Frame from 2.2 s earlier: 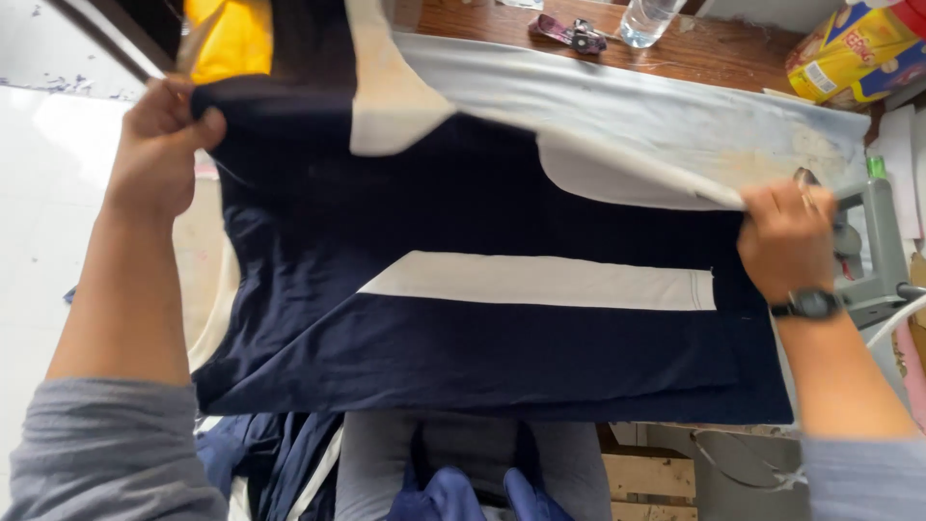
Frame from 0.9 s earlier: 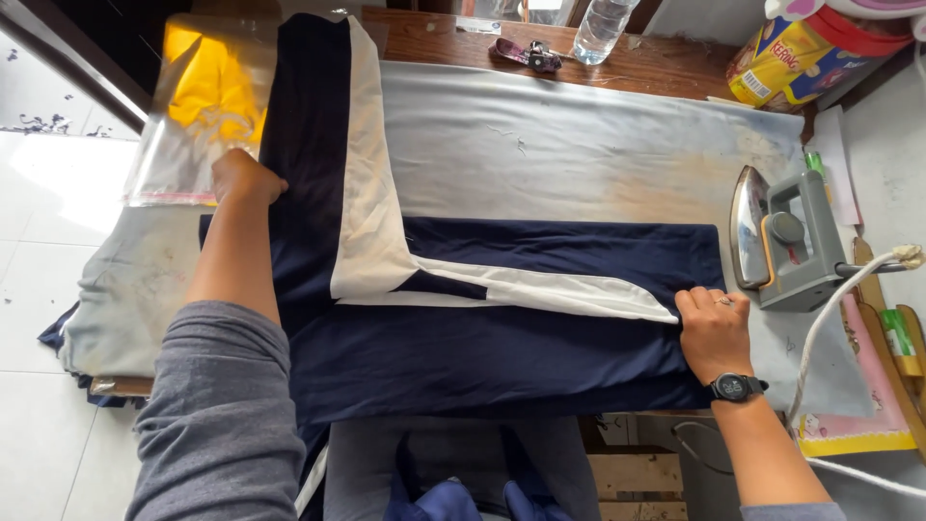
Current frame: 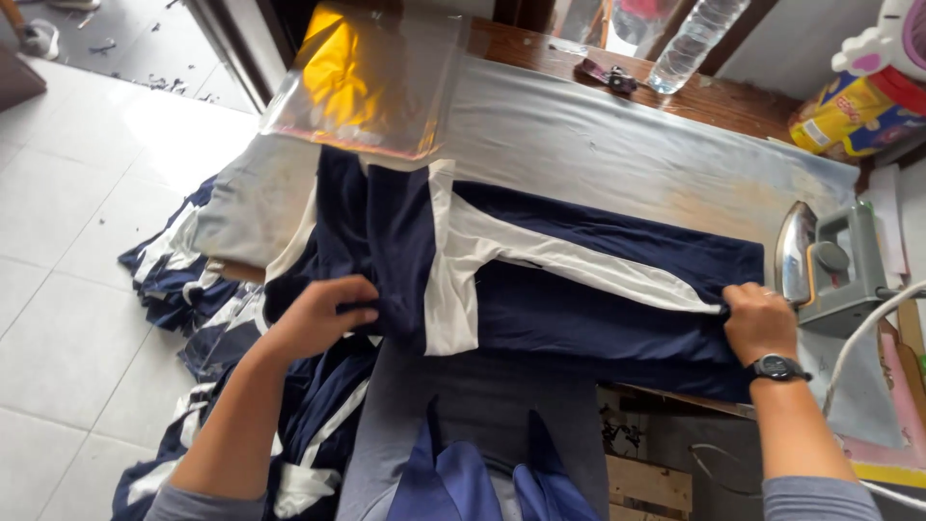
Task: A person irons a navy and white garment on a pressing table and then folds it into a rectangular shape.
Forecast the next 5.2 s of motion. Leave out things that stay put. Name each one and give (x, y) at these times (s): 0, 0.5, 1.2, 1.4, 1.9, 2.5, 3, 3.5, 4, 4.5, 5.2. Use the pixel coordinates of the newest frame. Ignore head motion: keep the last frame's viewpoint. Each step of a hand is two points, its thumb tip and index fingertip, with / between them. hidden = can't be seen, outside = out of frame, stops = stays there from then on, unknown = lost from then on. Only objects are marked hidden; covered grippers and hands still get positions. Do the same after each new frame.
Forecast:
navy and white long-sleeved shirt: (499, 282) (503, 287) (503, 287) (509, 288) (517, 282) (519, 275) (510, 278) (505, 287) (502, 288) (495, 289) (506, 285)
left hand: (373, 314)/(372, 306) (338, 342)/(335, 325) (314, 315)/(296, 314) (316, 187)/(306, 196) (308, 165)/(302, 166) (328, 144)/(321, 126) (321, 163)/(314, 137) (330, 161)/(318, 142) (315, 161)/(316, 158) (304, 166)/(305, 161) (547, 286)/(543, 234)
right hand: (746, 311)/(736, 305) (792, 295)/(777, 282) (744, 301)/(733, 275) (667, 294)/(698, 265) (665, 298)/(698, 267) (668, 298)/(700, 267) (667, 292)/(705, 265) (698, 267)/(722, 251) (752, 245)/(737, 248) (744, 236)/(739, 233) (669, 263)/(682, 235)

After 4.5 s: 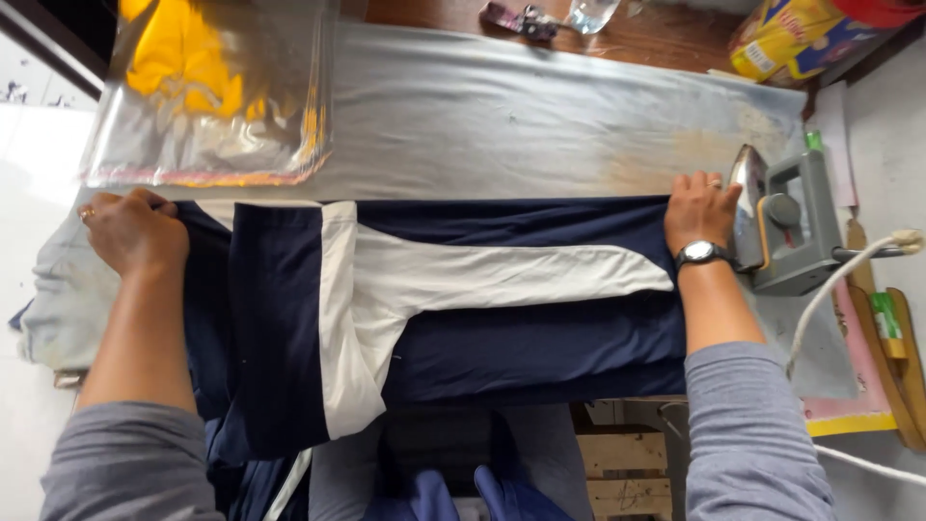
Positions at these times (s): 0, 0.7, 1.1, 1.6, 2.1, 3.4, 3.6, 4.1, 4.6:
grey electric iron: (784, 220) (784, 220) (784, 220) (784, 220) (784, 220) (629, 228) (534, 236) (498, 277) (449, 262)
left hand: (156, 207)/(157, 199) (475, 309)/(462, 246) (460, 305)/(463, 285) (456, 298)/(448, 301) (458, 307)/(449, 306) (453, 306)/(437, 314) (450, 307)/(427, 320) (353, 260)/(347, 267) (225, 247)/(206, 224)
right hand: (686, 191)/(681, 188) (608, 248)/(619, 210) (670, 259)/(685, 251) (712, 268)/(723, 272) (603, 256)/(610, 227) (590, 228)/(641, 204) (509, 243)/(546, 210) (469, 286)/(502, 247) (422, 267)/(452, 227)

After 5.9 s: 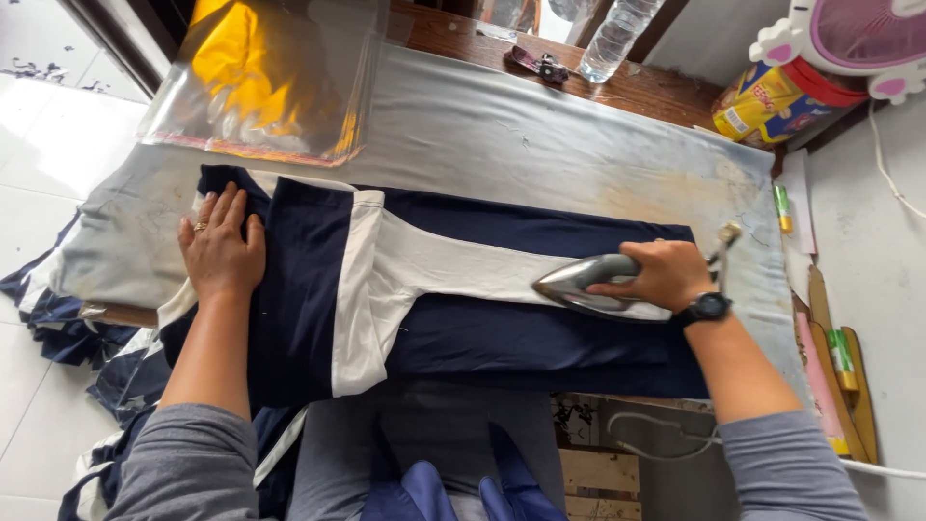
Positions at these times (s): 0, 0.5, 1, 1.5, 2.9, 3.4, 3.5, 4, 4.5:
grey electric iron: (611, 285) (484, 268) (398, 206) (343, 171) (651, 269) (565, 266) (535, 268) (454, 238) (580, 244)
left hand: (255, 219)/(242, 193) (253, 218)/(244, 191) (246, 218)/(237, 189) (240, 229)/(225, 196) (228, 228)/(221, 198) stops
right hand: (596, 286)/(637, 265) (467, 277)/(495, 241) (352, 210)/(400, 186) (289, 176)/(339, 160) (634, 275)/(669, 259) (547, 273)/(577, 244) (520, 277)/(551, 243) (419, 237)/(461, 214) (546, 240)/(578, 226)

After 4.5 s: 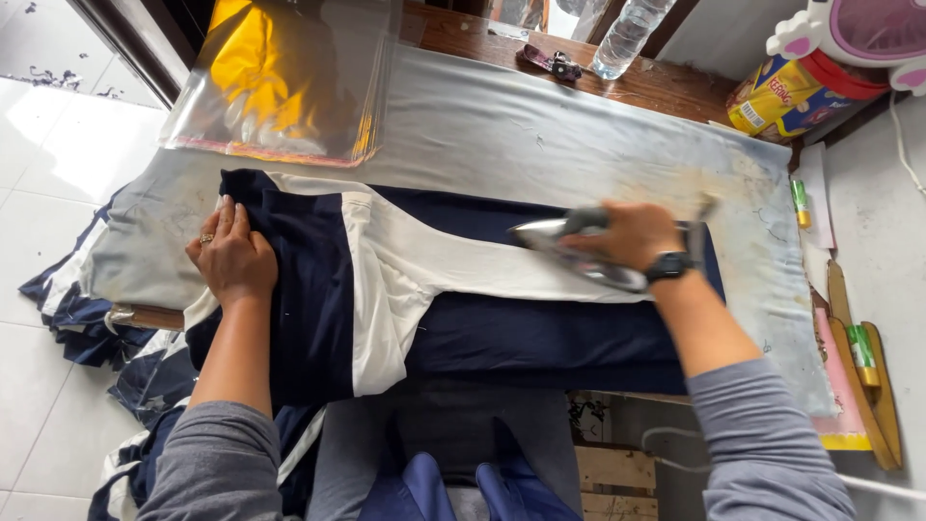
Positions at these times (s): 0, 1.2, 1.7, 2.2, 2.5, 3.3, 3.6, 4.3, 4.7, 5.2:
navy and white long-sleeved shirt: (449, 294) (458, 306) (450, 310) (465, 295) (465, 291) stops
grey electric iron: (596, 246) (762, 271) stops
left hand: (248, 235)/(240, 205) (256, 230)/(255, 219) (251, 225)/(279, 228) (308, 268)/(293, 250) (249, 277)/(266, 244) (264, 175)/(264, 176) (263, 177)/(258, 178) (246, 176)/(239, 180) (241, 176)/(235, 180) (230, 177)/(228, 173)
right hand: (562, 242)/(593, 228) (363, 236)/(388, 212) (390, 201)/(398, 200) (596, 262)/(645, 256) (602, 274)/(603, 225) (648, 280)/(650, 243) (642, 275)/(651, 240) (407, 316)/(398, 302) (432, 337)/(421, 319) (412, 365)/(409, 353)

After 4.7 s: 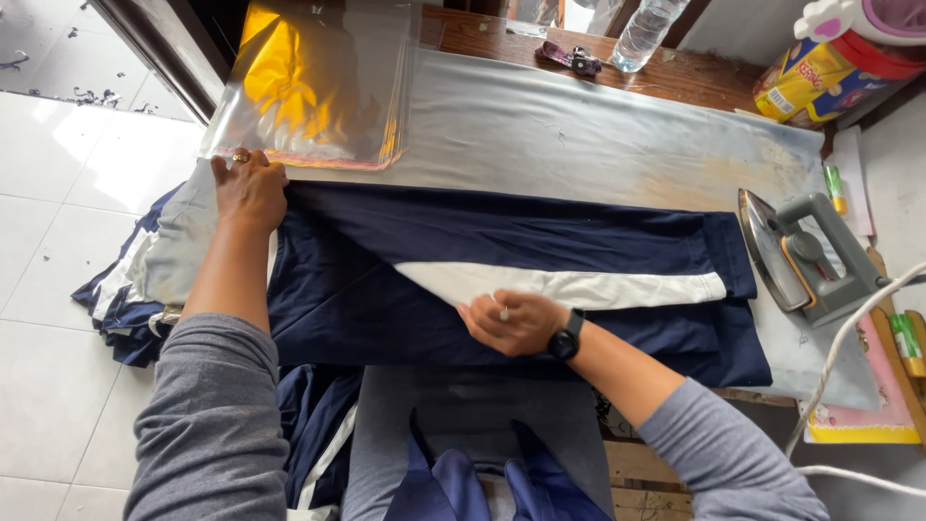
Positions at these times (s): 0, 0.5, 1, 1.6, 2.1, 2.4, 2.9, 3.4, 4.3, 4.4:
navy and white long-sleeved shirt: (506, 282) (508, 284) (506, 281) (496, 286) (492, 285) (482, 285) (491, 290) (509, 297) (511, 291) (507, 287)
grey electric iron: (803, 258) (803, 258) (803, 258) (803, 258) (803, 258) (803, 258) (803, 258) (806, 253) (406, 219) (387, 224)
left hand: (285, 180)/(280, 184) (276, 181)/(273, 177) (421, 222)/(405, 191) (510, 322)/(512, 261) (474, 337)/(477, 340) (478, 272)/(473, 254) (466, 239)/(443, 206) (392, 221)/(368, 181) (277, 188)/(274, 191) (277, 188)/(275, 189)
right hand: (478, 326)/(465, 310) (458, 354)/(453, 343) (538, 315)/(535, 296) (694, 279)/(709, 286) (712, 283)/(718, 290) (695, 254)/(706, 269) (684, 239)/(687, 213) (793, 217)/(847, 213) (372, 226)/(399, 196) (360, 234)/(382, 202)

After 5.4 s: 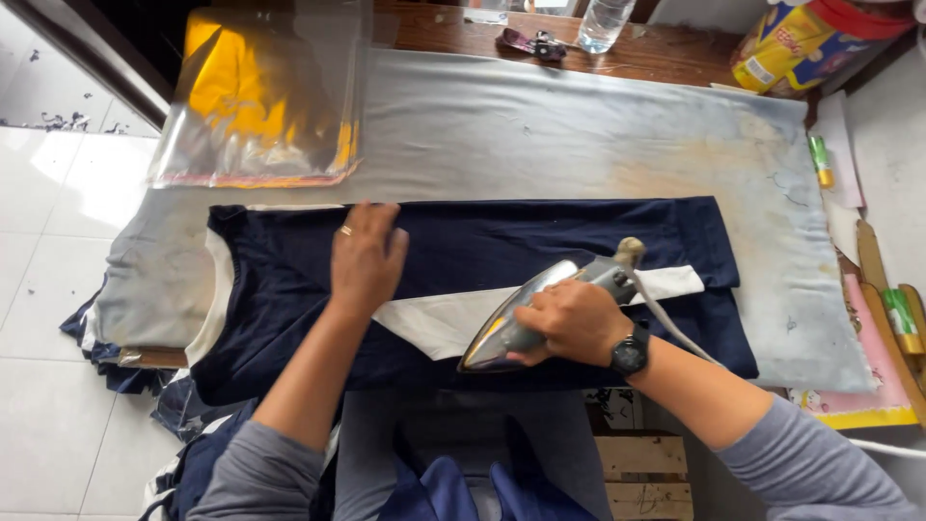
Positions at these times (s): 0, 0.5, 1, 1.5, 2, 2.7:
grey electric iron: (543, 318) (637, 246) (682, 258) (605, 253) (616, 277) (805, 261)
left hand: (393, 234)/(391, 211) (426, 251)/(412, 219) stops
right hand: (513, 351)/(530, 311) (599, 243)/(635, 219) (642, 252)/(684, 233) (563, 250)/(599, 223) (579, 276)/(619, 254) (776, 213)/(860, 209)

